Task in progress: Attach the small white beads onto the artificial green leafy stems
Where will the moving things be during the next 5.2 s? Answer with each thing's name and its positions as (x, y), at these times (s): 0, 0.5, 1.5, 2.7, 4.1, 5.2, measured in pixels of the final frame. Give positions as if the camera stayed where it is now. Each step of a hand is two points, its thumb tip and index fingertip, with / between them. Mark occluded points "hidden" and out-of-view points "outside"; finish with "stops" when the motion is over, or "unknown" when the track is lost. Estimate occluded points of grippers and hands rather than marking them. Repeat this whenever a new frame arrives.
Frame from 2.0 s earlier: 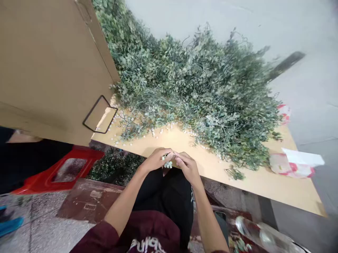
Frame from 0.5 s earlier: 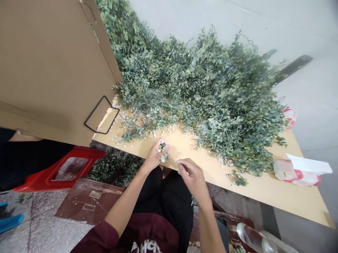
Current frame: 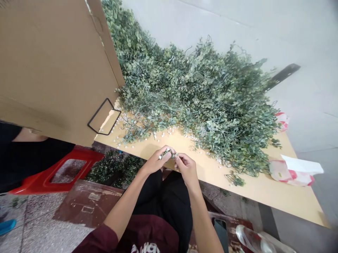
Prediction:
left hand: (173, 153)/(174, 154) (176, 156)/(177, 155) (174, 156)/(173, 159) (174, 157)/(174, 161) (175, 157)/(175, 161) (173, 155)/(170, 159)

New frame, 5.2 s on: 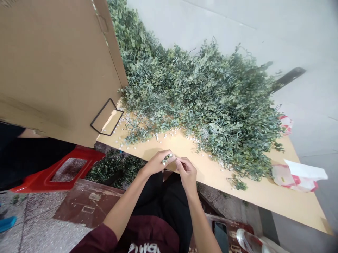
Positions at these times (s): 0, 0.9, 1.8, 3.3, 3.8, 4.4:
green leafy sprig with white beads: hidden hidden hidden (180, 158) (183, 166) (182, 167)
left hand: (176, 158)/(172, 162) (147, 177)/(150, 174) (214, 118)/(214, 118) (178, 154)/(178, 157) (182, 151)/(186, 150) (184, 158)/(181, 164)
right hand: (178, 162)/(176, 159) (206, 155)/(205, 158) (218, 158)/(215, 160) (191, 163)/(189, 166) (197, 161)/(193, 158) (190, 160)/(189, 160)

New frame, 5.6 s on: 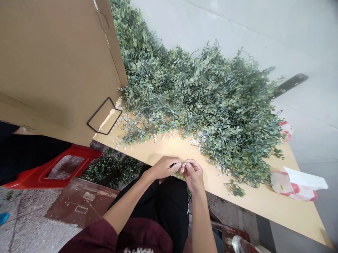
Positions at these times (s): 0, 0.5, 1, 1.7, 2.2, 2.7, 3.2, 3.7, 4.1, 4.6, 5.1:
green leafy sprig with white beads: (179, 171) (179, 172) (179, 173) (178, 173) (178, 173) (178, 173) (174, 162) (177, 161) stops
left hand: (181, 164)/(179, 171) (182, 166)/(178, 172) (181, 166)/(178, 172) (182, 166)/(180, 172) (182, 166)/(181, 172) (182, 164)/(179, 171) (172, 151)/(170, 157) (181, 169)/(179, 157) (179, 164)/(182, 158) (178, 157)/(182, 156) (178, 159)/(177, 165)
right hand: (187, 164)/(185, 163) (186, 163)/(184, 164) (186, 163)/(185, 165) (185, 163)/(184, 166) (184, 163)/(183, 166) (183, 164)/(182, 164) (191, 152)/(191, 149) (188, 149)/(188, 146) (185, 148)/(185, 150) (186, 158)/(185, 159) (185, 158)/(183, 160)

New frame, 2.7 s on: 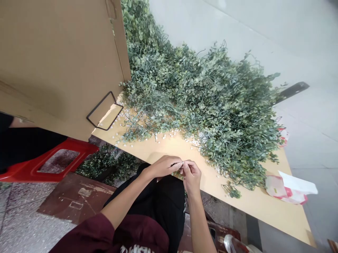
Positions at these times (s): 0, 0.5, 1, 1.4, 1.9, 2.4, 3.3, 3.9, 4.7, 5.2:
green leafy sprig with white beads: (178, 173) (175, 162) (178, 161) (178, 160) (179, 160) (178, 162) stops
left hand: (183, 165)/(179, 171) (174, 151)/(171, 157) (181, 169)/(180, 157) (179, 164)/(183, 158) (179, 157)/(183, 156) (180, 159)/(178, 165) (181, 161)/(176, 167) stops
right hand: (184, 164)/(183, 164) (192, 153)/(191, 149) (189, 150)/(189, 147) (186, 148)/(185, 150) (187, 158)/(186, 159) (186, 158)/(184, 160) (183, 158)/(182, 160) stops

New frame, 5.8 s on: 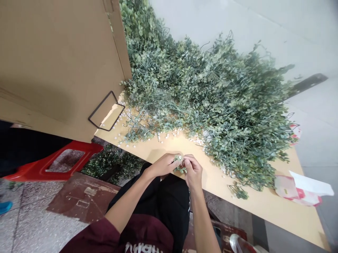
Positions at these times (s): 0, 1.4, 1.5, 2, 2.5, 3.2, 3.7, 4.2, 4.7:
green leafy sprig with white beads: (180, 163) (187, 167) (185, 166) (183, 166) (183, 165) (182, 164) (183, 166) (182, 164) (181, 163)
left hand: (183, 160)/(180, 168) (182, 164)/(192, 163) (180, 165)/(192, 163) (187, 165)/(187, 170) stops
right hand: (187, 160)/(182, 159) (198, 165)/(197, 163) (197, 165)/(196, 164) (193, 164)/(192, 166) (193, 164)/(190, 165) (192, 164)/(190, 164) (190, 164)/(189, 167) (190, 164)/(190, 164) (188, 165)/(186, 163)

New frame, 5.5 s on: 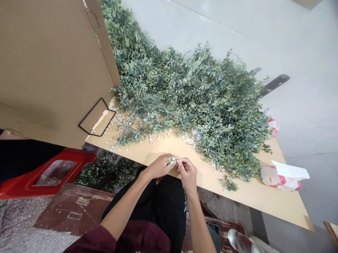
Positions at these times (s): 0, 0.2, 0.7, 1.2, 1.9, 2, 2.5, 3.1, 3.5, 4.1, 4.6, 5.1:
green leafy sprig with white beads: (172, 162) (171, 161) (124, 177) hidden hidden hidden hidden hidden hidden hidden hidden hidden
green leafy sprig: hidden hidden hidden hidden (226, 117) (209, 131) (164, 185) (166, 164) (168, 168) (167, 174) stops
left hand: (177, 161)/(176, 168) (177, 160)/(176, 167) (128, 182)/(120, 170) (132, 184)/(133, 173) (131, 182)/(135, 172) (135, 180)/(140, 171) (158, 174)/(163, 176) (165, 155)/(170, 159) (169, 159)/(167, 166) (169, 162)/(167, 170) stops
right hand: (179, 162)/(178, 164) (179, 162)/(177, 162) (182, 161)/(178, 160) (196, 136)/(191, 130) (234, 113)/(230, 113) (223, 128)/(219, 127) (177, 185)/(170, 182) (186, 141)/(185, 141) (188, 148)/(186, 147) (175, 161)/(174, 165) stops

